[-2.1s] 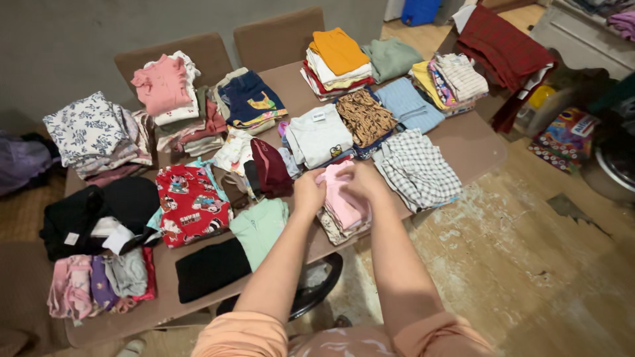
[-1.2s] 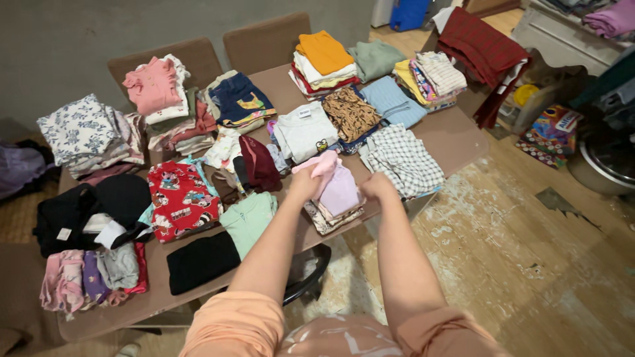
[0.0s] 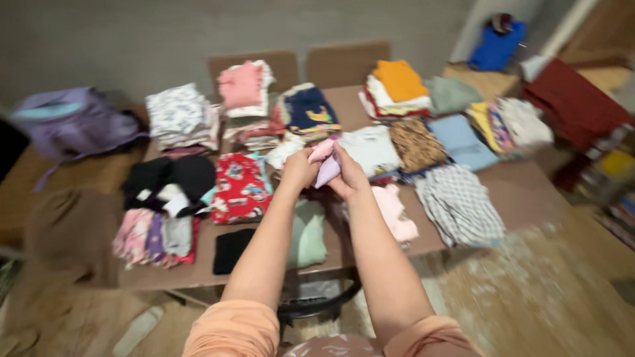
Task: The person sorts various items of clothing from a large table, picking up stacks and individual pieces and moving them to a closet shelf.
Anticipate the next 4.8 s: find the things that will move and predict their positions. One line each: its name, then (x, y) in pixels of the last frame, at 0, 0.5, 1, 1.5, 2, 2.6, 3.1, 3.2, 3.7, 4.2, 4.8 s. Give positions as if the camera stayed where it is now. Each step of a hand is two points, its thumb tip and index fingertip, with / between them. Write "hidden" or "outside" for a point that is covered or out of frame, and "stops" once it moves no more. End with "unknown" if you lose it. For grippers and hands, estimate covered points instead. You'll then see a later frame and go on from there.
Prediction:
folded pink top: (321, 151) (231, 134) (172, 103) (169, 78) (183, 101) (170, 101) stops
folded lavender top: (327, 173) (236, 151) (172, 118) (171, 91) (204, 93) (205, 47) (246, 79) stops
pale pink ruffled top: (395, 213) (395, 213) (395, 213) (395, 213) (395, 213) (395, 213) (395, 213) (395, 213) (395, 213) (395, 213) (378, 211)
left hand: (318, 163)/(317, 152) (208, 135)/(212, 136) (168, 107)/(157, 102) (162, 88)/(153, 72) (175, 111)/(169, 97) (196, 71)/(199, 71) (240, 92)/(232, 77) (239, 91)/(231, 78) (265, 115)/(258, 100) (353, 183)/(354, 169) (363, 216)/(362, 204)
right hand: (337, 146)/(326, 147) (247, 137)/(244, 127) (184, 108)/(186, 96) (185, 95)/(187, 81) (224, 105)/(231, 94) (224, 61)/(229, 43) (261, 93)/(268, 81) (261, 93)/(268, 82) (275, 114)/(280, 99) (360, 182)/(358, 171) (389, 228)/(408, 217)

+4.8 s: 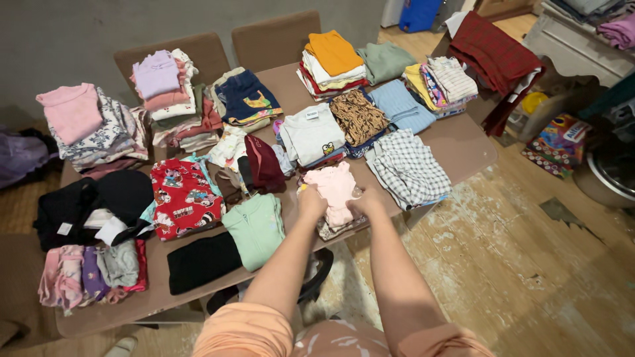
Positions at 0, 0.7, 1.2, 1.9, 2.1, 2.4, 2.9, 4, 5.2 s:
pale pink ruffled top: (334, 190) (328, 190) (327, 189) (322, 182) (325, 165) (331, 164) (343, 161) (362, 135) (460, 148)
left hand: (321, 198)/(318, 187) (319, 208)/(318, 193) (317, 210)/(311, 193) (300, 203)/(297, 202) (298, 198)/(303, 200) (303, 194)/(307, 196) (314, 194)/(317, 194) (336, 156)/(340, 157) (371, 151)/(369, 152)
right hand: (347, 204)/(364, 189) (343, 195)/(350, 192) (342, 198)/(348, 191) (340, 185)/(337, 182) (346, 165)/(341, 163) (354, 165)/(349, 163) (365, 164)/(361, 162) (385, 139)/(381, 137) (416, 131)/(420, 119)

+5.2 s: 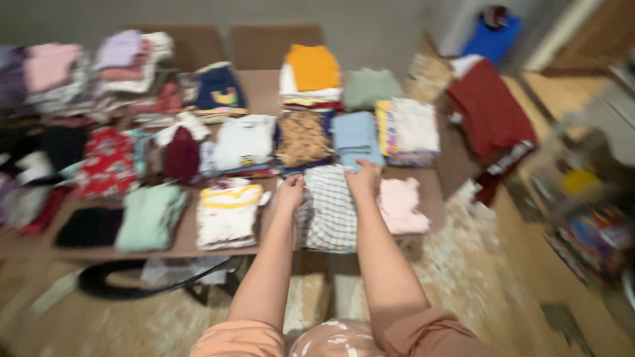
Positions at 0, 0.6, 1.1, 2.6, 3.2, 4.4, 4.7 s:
white colourful-print garment: (185, 126) (185, 126) (191, 135) (235, 203) (243, 205) (233, 182) (267, 149)
white garment with yellow trim: (228, 212) (228, 212) hidden hidden hidden (224, 201) (264, 173)
left hand: (302, 178)/(303, 178) (171, 161)/(171, 158) (174, 137)/(178, 137) (199, 195)/(205, 200) (223, 198)/(224, 212) (217, 175)/(224, 190) (253, 154)/(259, 153)
right hand: (347, 172)/(358, 161) (209, 145)/(213, 138) (209, 124)/(202, 138) (238, 186)/(241, 177) (252, 208)/(256, 205) (243, 178)/(248, 179) (275, 151)/(285, 145)

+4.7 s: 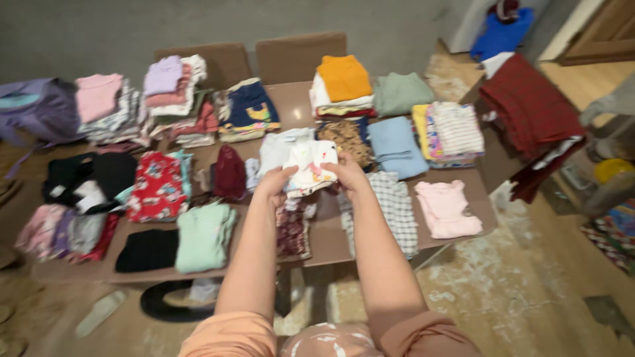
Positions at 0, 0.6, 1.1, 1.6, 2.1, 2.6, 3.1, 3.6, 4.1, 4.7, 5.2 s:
white colourful-print garment: (313, 164) (445, 107) (447, 122) (457, 122) stops
white garment with yellow trim: (310, 187) (438, 136) (418, 116) (426, 114) stops
maroon floral garment: (292, 230) (292, 230) (292, 230) (292, 230) (284, 219) (283, 219) (353, 179) (445, 181) (448, 197) stops
cream small-floral garment: hidden hidden hidden hidden hidden (302, 236) (302, 236) (302, 236) (302, 236) (302, 236) (285, 229)
left hand: (297, 169)/(300, 167) (427, 120)/(419, 112) (433, 140)/(418, 120) (373, 145)/(363, 137) (272, 228)/(261, 226) (275, 230)/(267, 232) (341, 191)/(331, 187) (427, 192)/(418, 177) (434, 224)/(435, 217) (314, 221)/(311, 215) (263, 246)/(252, 240)
right hand: (321, 166)/(328, 159) (462, 116)/(462, 107) (449, 144)/(457, 121) (404, 139)/(406, 120) (295, 242)/(294, 233) (292, 244)/(296, 233) (355, 189)/(359, 177) (448, 189)/(454, 173) (455, 211)/(451, 203) (337, 216)/(337, 208) (295, 238)/(299, 218)

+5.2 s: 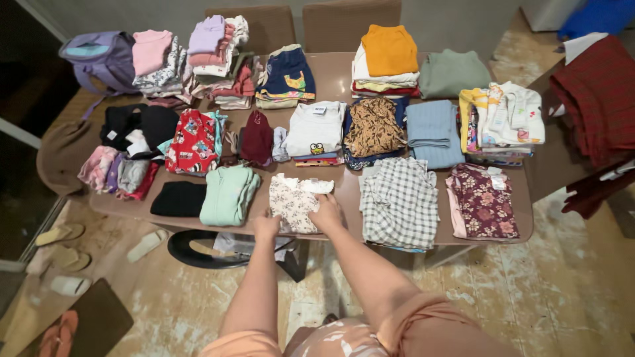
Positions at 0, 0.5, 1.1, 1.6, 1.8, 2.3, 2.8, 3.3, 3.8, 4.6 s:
cream small-floral garment: (297, 204) (294, 204) (326, 194) stops
left hand: (279, 216)/(270, 209) (287, 218)/(285, 213) (314, 211)/(311, 197) (316, 217)/(318, 204) (310, 211)/(306, 196) (312, 208)/(296, 192) (312, 213)/(299, 193) (313, 210)/(301, 190) (311, 204)/(297, 185) (310, 208)/(296, 188)
right hand: (309, 214)/(316, 195) (313, 217)/(323, 195) (343, 212)/(344, 193) (325, 216)/(334, 199) (329, 215)/(330, 191) (327, 225)/(317, 194) (324, 234)/(316, 198) (326, 228)/(315, 197) (324, 221)/(313, 192) (332, 210)/(333, 178)

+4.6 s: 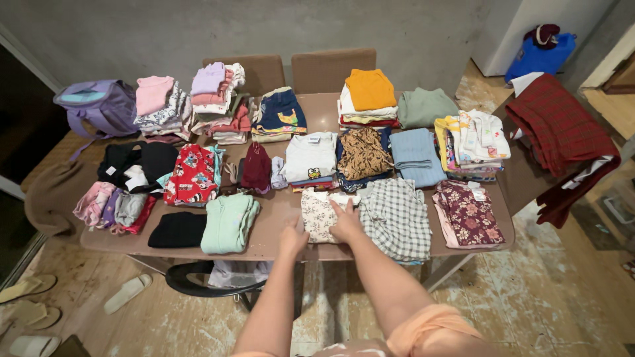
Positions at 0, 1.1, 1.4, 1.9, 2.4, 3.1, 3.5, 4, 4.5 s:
left hand: (309, 231)/(295, 213) (382, 163)/(359, 148) (441, 147)/(416, 128) (509, 105)/(476, 93) (558, 58)/(528, 47) (558, 30)/(534, 24) (557, 4)/outside outside outside
right hand: (332, 231)/(330, 200) (408, 183)/(414, 146) (480, 163)/(492, 120) (537, 112)/(550, 72) (607, 51)/(617, 18) (592, 12)/outside outside outside outside

